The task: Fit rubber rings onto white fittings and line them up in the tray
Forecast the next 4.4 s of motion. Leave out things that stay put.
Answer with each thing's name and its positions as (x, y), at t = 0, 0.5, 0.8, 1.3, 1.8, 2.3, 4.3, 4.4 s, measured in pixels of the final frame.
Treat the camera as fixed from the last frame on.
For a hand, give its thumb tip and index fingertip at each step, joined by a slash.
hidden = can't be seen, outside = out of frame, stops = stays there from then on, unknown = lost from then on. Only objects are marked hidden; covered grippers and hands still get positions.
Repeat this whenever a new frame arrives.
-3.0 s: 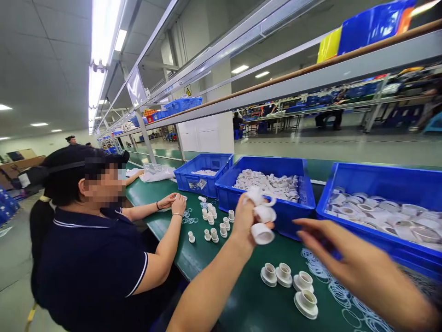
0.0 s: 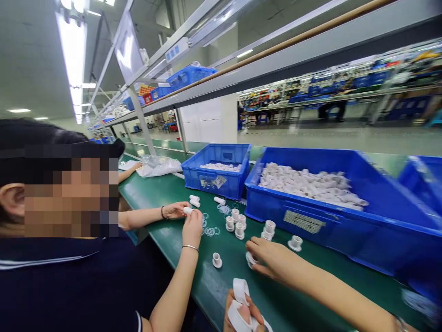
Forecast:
bunch of white plastic rings: (243, 308) (257, 292) (287, 308) outside outside outside (252, 302) (253, 308)
white flanged fitting: (251, 258) (273, 275) (289, 288) (329, 318) stops
white flanged fitting: (267, 237) (267, 237) (267, 237) (267, 237) (276, 257) (317, 290) stops
left hand: (201, 220)/(209, 213) (210, 219)/(212, 218) (252, 257)/(246, 263) (274, 312)/(281, 313) (259, 289)/(267, 286) (270, 313)/(280, 307) (235, 260)/(242, 258) (231, 254)/(234, 251)

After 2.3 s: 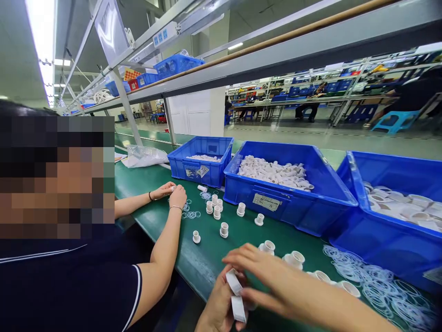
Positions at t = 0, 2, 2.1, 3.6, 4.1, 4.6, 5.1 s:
bunch of white plastic rings: (237, 295) (219, 260) (219, 263) (223, 269) (201, 260) (213, 254) (222, 240)
white flanged fitting: hidden (195, 233) (195, 233) (195, 233) (219, 233) (221, 235) (225, 240)
left hand: (233, 267)/(241, 264) (208, 231)/(214, 230) (205, 227)/(208, 225) (207, 194)/(202, 201) (224, 263)/(230, 257) (203, 251)/(209, 231) (226, 252)/(229, 229)
right hand: (244, 285)/(228, 267) (219, 245)/(222, 246) (220, 237)/(222, 239) (226, 278)/(219, 272) (223, 234)/(222, 232) (224, 239)/(221, 233) (223, 246)/(218, 243)

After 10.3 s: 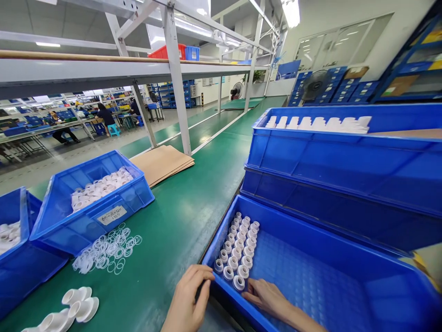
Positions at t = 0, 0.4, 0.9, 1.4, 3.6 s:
left hand: (208, 281)/(217, 281) (182, 275)/(187, 272) (161, 297)/(167, 295) outside unknown
right hand: (244, 291)/(250, 296) (254, 268)/(260, 273) unknown

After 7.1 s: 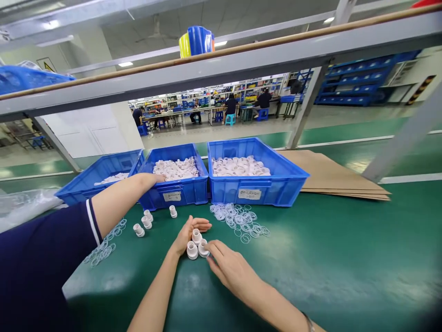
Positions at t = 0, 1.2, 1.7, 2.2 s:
white flanged fitting: (204, 248) hidden outside outside
right hand: (211, 258)/(205, 255) outside outside outside

